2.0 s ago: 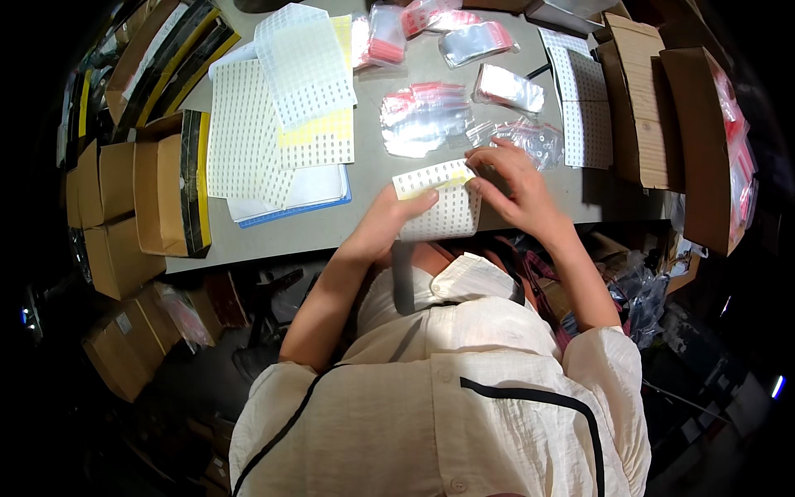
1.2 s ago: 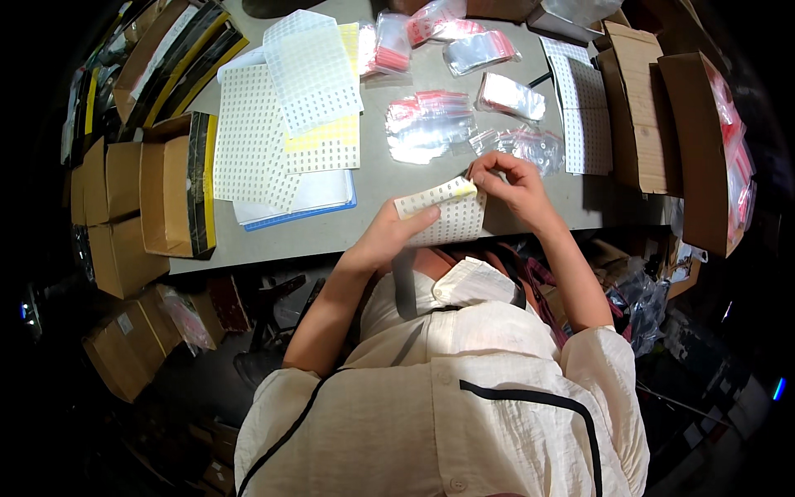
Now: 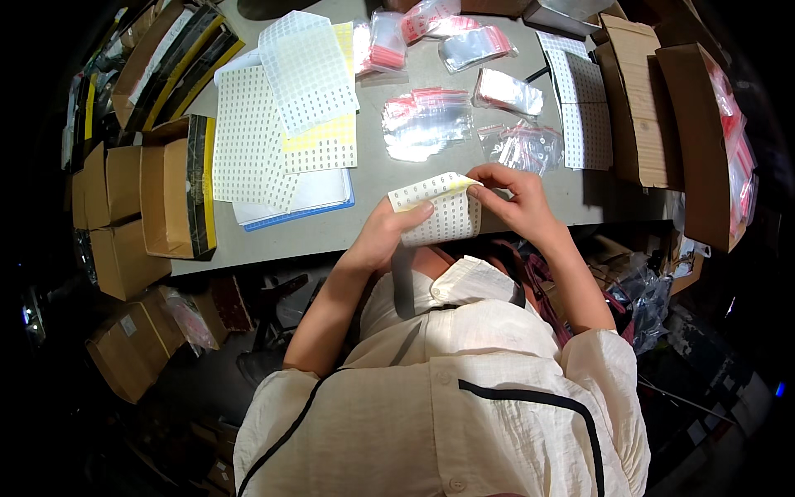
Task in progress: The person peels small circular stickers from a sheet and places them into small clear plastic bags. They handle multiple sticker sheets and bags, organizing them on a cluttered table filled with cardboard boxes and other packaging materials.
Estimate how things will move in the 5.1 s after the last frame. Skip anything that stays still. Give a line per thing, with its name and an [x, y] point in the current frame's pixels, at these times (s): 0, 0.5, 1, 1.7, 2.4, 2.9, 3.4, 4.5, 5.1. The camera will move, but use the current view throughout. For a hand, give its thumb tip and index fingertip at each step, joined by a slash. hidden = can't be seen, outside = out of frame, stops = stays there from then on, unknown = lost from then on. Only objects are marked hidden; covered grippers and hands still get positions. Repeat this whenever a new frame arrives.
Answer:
right hand: [476, 190]/[471, 180] [480, 178]/[478, 178] [467, 123]/[463, 109] [469, 196]/[463, 177] [479, 141]/[483, 137] [506, 155]/[498, 140] [459, 195]/[455, 181] [500, 160]/[492, 140] [459, 197]/[456, 186]

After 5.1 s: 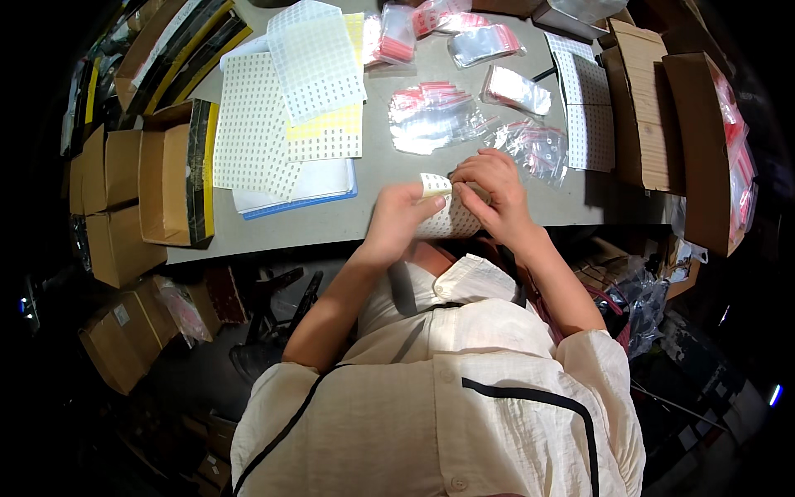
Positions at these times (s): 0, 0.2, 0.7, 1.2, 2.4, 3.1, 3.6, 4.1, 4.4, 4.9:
right hand: [463, 191]/[460, 180] [467, 175]/[469, 170] [488, 135]/[482, 122] [458, 193]/[454, 176] [499, 164]/[489, 142] [460, 197]/[456, 183] [465, 172]/[466, 166] [487, 146]/[481, 134] [471, 192]/[463, 173] [459, 186]/[459, 177]

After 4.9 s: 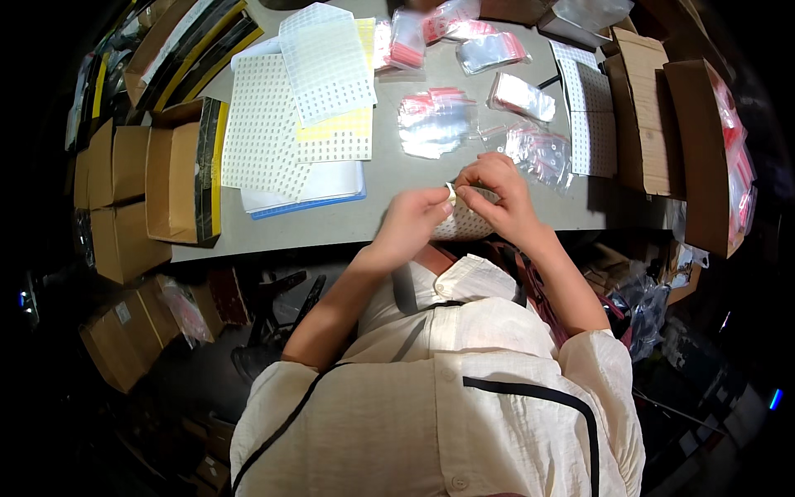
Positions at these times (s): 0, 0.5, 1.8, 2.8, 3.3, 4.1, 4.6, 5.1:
left hand: [447, 207]/[455, 208] [441, 202]/[454, 197] [440, 197]/[443, 190] [438, 193]/[445, 187] [445, 185]/[452, 181] [445, 192]/[450, 185] [450, 198]/[452, 193] [443, 198]/[446, 194]
right hand: [466, 190]/[466, 181] [472, 128]/[470, 120] [463, 189]/[462, 180] [476, 126]/[480, 117] [505, 166]/[495, 148] [481, 184]/[481, 171] [471, 191]/[469, 179] [462, 188]/[459, 178]

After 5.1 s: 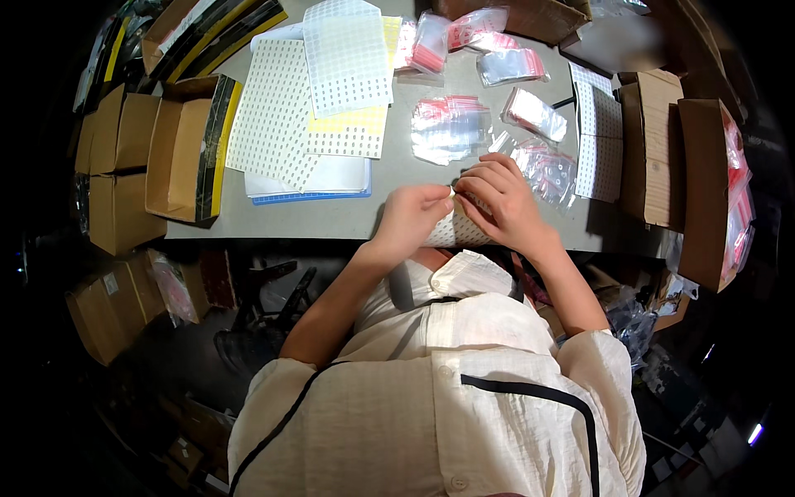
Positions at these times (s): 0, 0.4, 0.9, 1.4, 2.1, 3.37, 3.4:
white sticker sheet with yellow peeled strip: [457, 221] [463, 223] [450, 218] [448, 222] [450, 222] [468, 240] [468, 239]
left hand: [447, 205]/[450, 201] [450, 209]/[451, 204] [430, 200]/[437, 194] [446, 206]/[458, 203] [448, 206]/[454, 205] [461, 251]/[468, 250] [460, 245]/[467, 243]
right hand: [468, 197]/[466, 188] [471, 185]/[473, 179] [511, 158]/[502, 143] [466, 209]/[471, 191] [468, 204]/[466, 190] [507, 153]/[499, 140] [511, 157]/[503, 143]

